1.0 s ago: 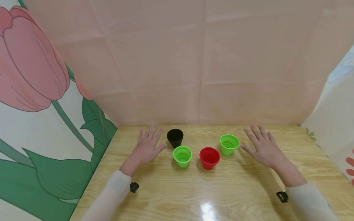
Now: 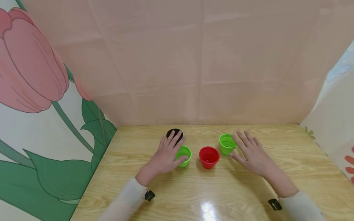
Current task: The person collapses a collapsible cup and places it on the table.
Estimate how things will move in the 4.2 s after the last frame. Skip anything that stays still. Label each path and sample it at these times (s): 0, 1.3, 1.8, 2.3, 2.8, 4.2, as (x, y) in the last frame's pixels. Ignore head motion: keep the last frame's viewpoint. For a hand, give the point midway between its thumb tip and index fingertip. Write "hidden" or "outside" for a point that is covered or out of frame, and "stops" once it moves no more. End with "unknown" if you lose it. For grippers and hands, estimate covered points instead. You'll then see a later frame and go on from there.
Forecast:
red collapsible cup: (209, 157) (209, 157) (209, 157) (209, 157) (210, 164) (205, 170)
left hand: (193, 146) (212, 157) (213, 158) (210, 159) (213, 157) (205, 164)
right hand: (238, 145) (224, 154) (221, 157) (220, 159) (221, 159) (216, 165)

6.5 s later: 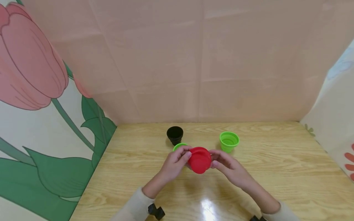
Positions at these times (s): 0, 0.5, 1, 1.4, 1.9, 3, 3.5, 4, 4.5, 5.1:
red collapsible cup: (200, 160) (200, 160) (197, 161) (201, 162) (202, 165) (202, 168) (202, 165) (202, 167) (201, 170) (202, 172)
left hand: (200, 153) (200, 155) (200, 154) (203, 154) (204, 157) (204, 160) (204, 157) (205, 160) (204, 165) (205, 168)
right hand: (217, 158) (215, 157) (212, 158) (214, 157) (214, 156) (212, 159) (213, 156) (213, 158) (210, 164) (210, 167)

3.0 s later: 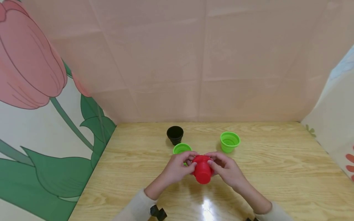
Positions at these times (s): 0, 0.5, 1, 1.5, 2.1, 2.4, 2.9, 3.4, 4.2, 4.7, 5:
red collapsible cup: (202, 169) (203, 166) (202, 168) (202, 171) (202, 173) (202, 169) (199, 167) (199, 167) (199, 158) (201, 150) (200, 146)
left hand: (204, 161) (205, 158) (205, 161) (205, 166) (205, 169) (204, 165) (203, 162) (203, 159) (201, 154) (204, 147) (204, 143)
right hand: (212, 160) (214, 157) (214, 159) (211, 165) (210, 168) (211, 162) (211, 162) (210, 160) (211, 156) (212, 148) (212, 144)

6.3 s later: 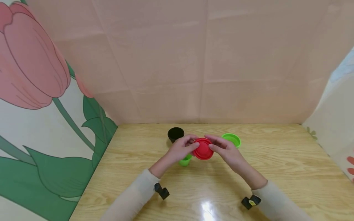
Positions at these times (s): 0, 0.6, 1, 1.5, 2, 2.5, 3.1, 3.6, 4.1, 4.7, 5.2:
red collapsible cup: (203, 149) (201, 142) (202, 144) (202, 153) (203, 151) (203, 155) (203, 154) (203, 153) (205, 147) (210, 151) (214, 152)
left hand: (206, 142) (202, 138) (202, 140) (206, 148) (206, 147) (207, 150) (207, 147) (206, 147) (208, 147) (211, 150) (213, 148)
right hand: (213, 141) (215, 142) (215, 140) (214, 144) (214, 145) (212, 147) (214, 145) (216, 147) (218, 147) (221, 146) (225, 146)

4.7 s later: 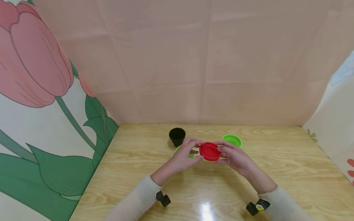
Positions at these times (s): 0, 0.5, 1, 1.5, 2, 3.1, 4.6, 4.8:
red collapsible cup: (210, 152) (214, 152) (219, 158) (220, 163) (219, 166) (220, 169) stops
left hand: (211, 151) (213, 149) (219, 156) (220, 160) (219, 164) (218, 167) (188, 153) (187, 153)
right hand: (222, 146) (225, 146) (230, 152) (232, 159) (231, 161) (233, 162) (211, 155) (206, 155)

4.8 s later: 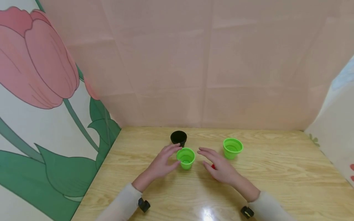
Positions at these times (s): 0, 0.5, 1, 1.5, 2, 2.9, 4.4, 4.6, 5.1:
green collapsible cup: (186, 158) (186, 158) (186, 158) (189, 163) (191, 164) (197, 161) (194, 153) stops
left hand: (188, 156) (189, 160) (189, 159) (192, 155) (194, 157) (197, 158) (196, 151) (198, 152) (198, 153)
right hand: (206, 158) (199, 161) (199, 161) (201, 158) (202, 159) (207, 155) stops

